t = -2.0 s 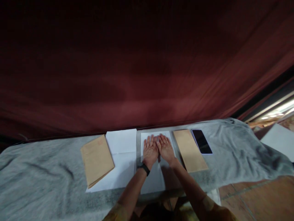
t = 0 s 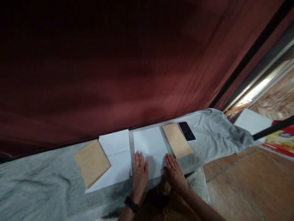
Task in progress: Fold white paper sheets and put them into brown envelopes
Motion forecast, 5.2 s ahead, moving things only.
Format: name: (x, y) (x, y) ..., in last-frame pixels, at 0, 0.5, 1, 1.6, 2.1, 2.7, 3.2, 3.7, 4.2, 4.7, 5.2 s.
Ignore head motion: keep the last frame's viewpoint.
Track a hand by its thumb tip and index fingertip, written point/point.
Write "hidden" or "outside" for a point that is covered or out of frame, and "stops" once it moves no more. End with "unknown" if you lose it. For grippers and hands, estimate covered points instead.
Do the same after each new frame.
white paper sheet: (151, 152) (151, 152) (150, 152) (148, 149) (146, 131) (154, 156) stops
left hand: (146, 161)/(141, 153) (137, 150)/(135, 150) (139, 151)/(137, 154) (136, 147)/(132, 148) (134, 144)/(134, 146) (141, 168)/(141, 159) (151, 164)/(152, 154) (149, 158)/(145, 149) (157, 156)/(152, 146) (150, 159)/(150, 148) (149, 158)/(143, 149)
right hand: (165, 168)/(165, 156) (163, 147)/(165, 141) (164, 147)/(165, 145) (161, 142)/(162, 146) (168, 136)/(167, 139) (173, 163)/(171, 157) (158, 159)/(155, 151) (158, 156)/(160, 146) (161, 156)/(161, 146) (151, 154)/(150, 146) (157, 154)/(160, 144)

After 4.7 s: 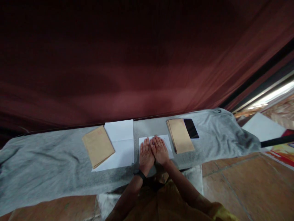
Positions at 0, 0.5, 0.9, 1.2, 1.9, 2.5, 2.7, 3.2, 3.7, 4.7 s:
left hand: (151, 151)/(152, 140) (151, 149)/(146, 140) (157, 158)/(158, 147) (152, 160)/(150, 150) (148, 162)/(144, 151) (155, 147)/(152, 138) (147, 151)/(142, 142) (143, 150)/(141, 148) unknown
right hand: (152, 146)/(153, 138) (159, 147)/(163, 138) (159, 147)/(163, 138) (160, 147)/(163, 138) (161, 160)/(165, 149) (161, 161)/(164, 150) (162, 161)/(164, 150) (162, 161)/(165, 150) (162, 161)/(164, 149) (167, 146)/(161, 144)

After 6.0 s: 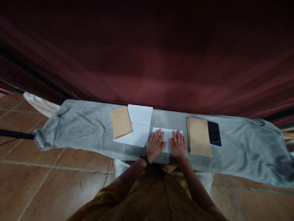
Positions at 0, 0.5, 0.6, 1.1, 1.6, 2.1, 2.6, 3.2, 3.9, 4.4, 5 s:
left hand: (165, 143)/(164, 133) (165, 145)/(167, 136) (165, 145)/(166, 137) (164, 144)/(167, 136) (170, 139)/(173, 132) (167, 143)/(169, 134) (163, 140)/(161, 131) (163, 139)/(158, 129) (164, 151)/(165, 141) (161, 150)/(162, 139) (163, 139)/(161, 130)
right hand: (171, 140)/(174, 132) (168, 141)/(167, 133) (167, 140)/(166, 133) (168, 149)/(167, 140) (169, 156)/(166, 147) (170, 155)/(168, 146) (168, 142)/(168, 135) (172, 139)/(178, 132) (171, 139)/(175, 132) (170, 142)/(174, 133) (170, 142)/(175, 134)

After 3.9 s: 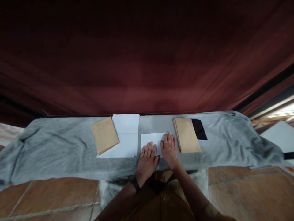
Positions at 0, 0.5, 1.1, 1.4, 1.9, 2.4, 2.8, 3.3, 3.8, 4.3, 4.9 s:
left hand: (155, 157)/(155, 146) (152, 156)/(151, 145) (153, 145)/(149, 136) (152, 145)/(149, 136) (152, 145)/(148, 135) (153, 152)/(151, 142) (158, 165)/(159, 156) (160, 167)/(159, 156) (160, 156)/(159, 145) (161, 151)/(160, 140) (161, 151)/(160, 140)
right hand: (161, 143)/(164, 134) (160, 146)/(163, 137) (161, 146)/(164, 137) (161, 145)/(163, 136) (161, 143)/(165, 134) (162, 144)/(167, 135) (149, 150)/(145, 144) (145, 142)/(144, 136) (163, 153)/(163, 143) (163, 154)/(162, 143) (164, 159)/(165, 147)

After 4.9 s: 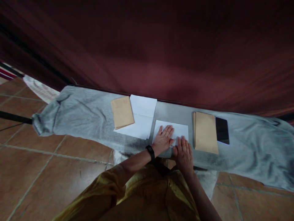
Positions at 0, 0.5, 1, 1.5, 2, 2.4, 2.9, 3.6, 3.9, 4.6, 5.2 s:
left hand: (174, 140)/(174, 130) (166, 135)/(163, 124) (171, 141)/(174, 130) (165, 138)/(162, 127) (174, 130)/(177, 122) (168, 135)/(172, 126) (166, 131)/(164, 121) (166, 141)/(163, 129) (164, 143)/(160, 131) (168, 130)/(166, 120) (170, 155)/(174, 143)
right hand: (175, 149)/(179, 138) (175, 150)/(182, 141) (174, 150)/(180, 140) (174, 151)/(183, 142) (175, 149)/(183, 142) (172, 132)/(173, 125) (176, 132)/(183, 125) stops

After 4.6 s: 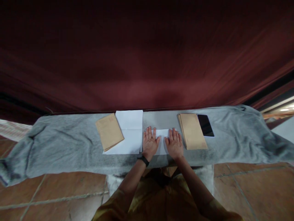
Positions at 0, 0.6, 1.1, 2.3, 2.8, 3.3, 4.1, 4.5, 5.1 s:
white paper sheet: (160, 141) (161, 142) (163, 143) (162, 141) (162, 142) (170, 129) (166, 138) (163, 142) (163, 143)
left hand: (159, 138)/(154, 129) (165, 164)/(167, 150) (164, 168)/(166, 157) (159, 134)/(161, 130) (163, 131)/(162, 132) (163, 123)/(158, 126) (154, 140)/(152, 142) (151, 144)/(151, 145) (151, 144)/(152, 141)
right hand: (166, 139)/(171, 130) (166, 140)/(170, 130) (155, 148)/(150, 143) (166, 162)/(162, 153) (168, 162)/(164, 152) (179, 146)/(177, 140) (177, 149)/(173, 149) (174, 150)/(173, 152) (169, 149)/(169, 143)

